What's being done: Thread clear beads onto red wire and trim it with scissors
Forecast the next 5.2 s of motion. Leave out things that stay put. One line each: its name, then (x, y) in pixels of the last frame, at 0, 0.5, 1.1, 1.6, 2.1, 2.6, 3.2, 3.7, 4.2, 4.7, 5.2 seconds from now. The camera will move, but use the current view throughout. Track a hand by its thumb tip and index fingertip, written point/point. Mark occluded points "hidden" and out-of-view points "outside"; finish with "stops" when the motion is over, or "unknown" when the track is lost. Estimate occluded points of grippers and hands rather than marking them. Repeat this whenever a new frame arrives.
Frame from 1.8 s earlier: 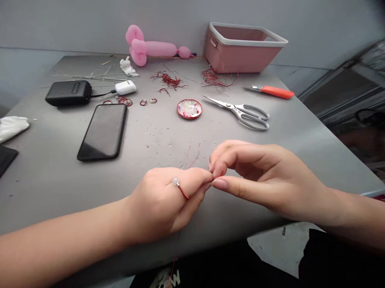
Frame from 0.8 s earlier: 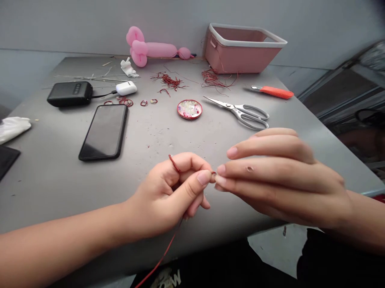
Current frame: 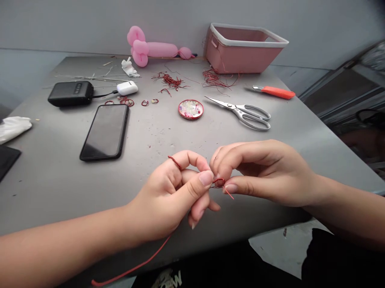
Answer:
red cord wrapped on a wire ring: (218, 182) (219, 187) (213, 173) (213, 169) (215, 176) (216, 180) (218, 174) (219, 179) (222, 178) (220, 176) (218, 183)
left hand: (222, 169)/(209, 177) (223, 174)/(209, 180) (226, 172)/(209, 181) (217, 164)/(211, 175) (221, 167)/(209, 180) (222, 171)/(215, 187) (219, 176)/(221, 188) (211, 186)/(219, 195) (221, 179)/(223, 188) (219, 175)/(213, 178) (229, 178)/(211, 186)
right hand: (221, 191)/(223, 190) (222, 193)/(225, 190) (217, 175)/(217, 184) (216, 165)/(213, 167) (217, 180)/(214, 175) (221, 176)/(221, 187) (229, 160)/(223, 167) (222, 180)/(221, 182) (235, 189)/(232, 208) (225, 183)/(227, 181) (220, 181)/(224, 189)

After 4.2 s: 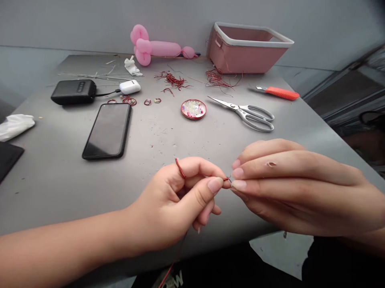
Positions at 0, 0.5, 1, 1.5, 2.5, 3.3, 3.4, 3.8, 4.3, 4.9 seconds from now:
red cord wrapped on a wire ring: (227, 179) (224, 177) (223, 184) (222, 179) (226, 191) (223, 192) (230, 199) (231, 188) (227, 193) (228, 186)
left hand: (225, 181)/(227, 189) (224, 176)/(217, 179) (234, 180)/(215, 188) (232, 174)/(211, 184) (231, 176)/(216, 187) (243, 188)/(230, 205) (244, 192)/(230, 209) (224, 190)/(226, 201) (221, 193)/(220, 211) (224, 187)/(222, 202)
right hand: (239, 191)/(237, 210) (230, 184)/(232, 183) (225, 183)/(228, 191) (226, 178)/(230, 187) (229, 195)/(228, 198) (232, 190)/(236, 196) (234, 189)/(241, 195) (232, 189)/(227, 191) (228, 195)/(232, 193) (229, 183)/(236, 186)

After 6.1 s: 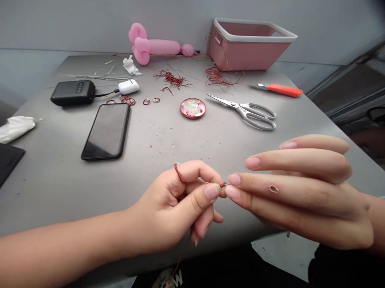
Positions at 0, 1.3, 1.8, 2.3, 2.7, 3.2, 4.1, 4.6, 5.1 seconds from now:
red cord wrapped on a wire ring: (223, 185) (217, 183) (216, 178) (219, 175) (220, 182) (213, 176) (220, 182) (220, 185) (223, 187)
left hand: (222, 185)/(220, 196) (224, 174)/(213, 188) (231, 176)/(212, 182) (226, 170)/(212, 181) (227, 177)/(213, 190) (225, 171)/(215, 188) (224, 176)/(222, 191) (224, 178)/(220, 194) (229, 184)/(222, 199)
right hand: (239, 186)/(231, 197) (218, 189)/(218, 184) (219, 176)/(216, 180) (221, 178)/(218, 183) (228, 183)/(220, 175) (222, 176)/(221, 173) (214, 191)/(224, 175) (227, 194)/(229, 179) (224, 189)/(224, 192)

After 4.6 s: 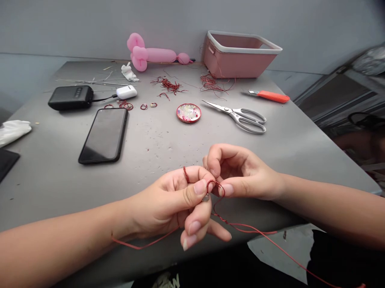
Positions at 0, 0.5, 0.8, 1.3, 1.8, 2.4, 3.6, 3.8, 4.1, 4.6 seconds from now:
red cord wrapped on a wire ring: (213, 185) (215, 187) (216, 193) (215, 185) (226, 216) (217, 186) (216, 187) (215, 189) (218, 185) (213, 185)
left hand: (217, 179)/(213, 193) (221, 183)/(215, 198) (225, 187)/(211, 201) (218, 182)/(207, 195) (233, 208)/(221, 223) (206, 194)/(204, 213) (212, 193)/(207, 206) (214, 191)/(207, 207) (216, 183)/(207, 197) (215, 178)/(204, 194)
right hand: (219, 193)/(221, 179) (217, 189)/(216, 191) (216, 190)/(215, 195) (215, 188)/(212, 186) (230, 192)/(222, 213) (217, 189)/(220, 188) (221, 187)/(218, 192) (225, 184)/(218, 192) (218, 186)/(216, 187) (222, 181)/(215, 186)

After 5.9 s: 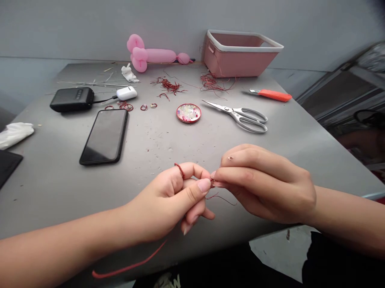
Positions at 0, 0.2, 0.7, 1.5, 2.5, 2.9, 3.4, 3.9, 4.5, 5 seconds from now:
red cord wrapped on a wire ring: (212, 182) (211, 180) (201, 164) (192, 156) (196, 164) (200, 160) (200, 162) (199, 159) (201, 159) (194, 156)
silver scissors: (238, 115) (238, 115) (238, 114) (273, 95) (227, 157) (227, 154) (227, 156) (227, 154) (230, 156) (231, 153)
left hand: (220, 179)/(211, 191) (217, 176)/(209, 189) (205, 162)/(201, 171) (192, 155)/(194, 160) (204, 166)/(200, 171) (200, 163)/(200, 163) (198, 166)/(205, 165) (194, 168)/(204, 161) (189, 173)/(207, 166) (189, 168)/(205, 166)
right hand: (221, 180)/(213, 189) (226, 165)/(216, 174) (253, 118)/(249, 116) (255, 122)/(282, 101) (219, 169)/(240, 156) (220, 162)/(241, 154) (220, 164)/(237, 157) (219, 162)/(240, 156) (229, 158)/(245, 157) (237, 153)/(254, 154)

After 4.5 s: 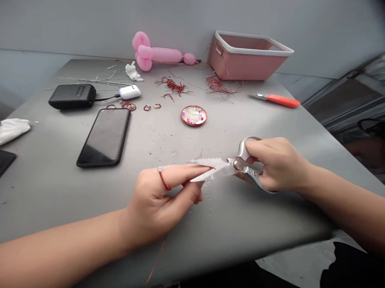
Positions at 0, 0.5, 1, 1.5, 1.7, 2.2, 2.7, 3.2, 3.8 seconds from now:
red cord wrapped on a wire ring: (211, 168) (203, 165) (205, 164) (219, 184) (223, 191) (226, 204) (216, 184) (222, 199) (224, 198)
silver scissors: (238, 164) (239, 161) (239, 161) (246, 166) (246, 173) (245, 182) (247, 179) (249, 176) (250, 175)
left hand: (196, 183)/(218, 177) (197, 178)/(215, 176) (197, 179)/(216, 173) (209, 188)/(225, 192) (212, 192)/(221, 204) (211, 201)/(218, 213) (211, 199)/(215, 214) (211, 195)/(215, 210) (212, 197)/(219, 210)
right hand: (236, 165)/(256, 166) (245, 160)/(266, 163) (253, 160)/(265, 163) (239, 163)/(264, 164) (241, 166)/(267, 167) (251, 172)/(262, 174) (259, 170)/(270, 173) (246, 168)/(265, 168) (247, 164)/(270, 169)

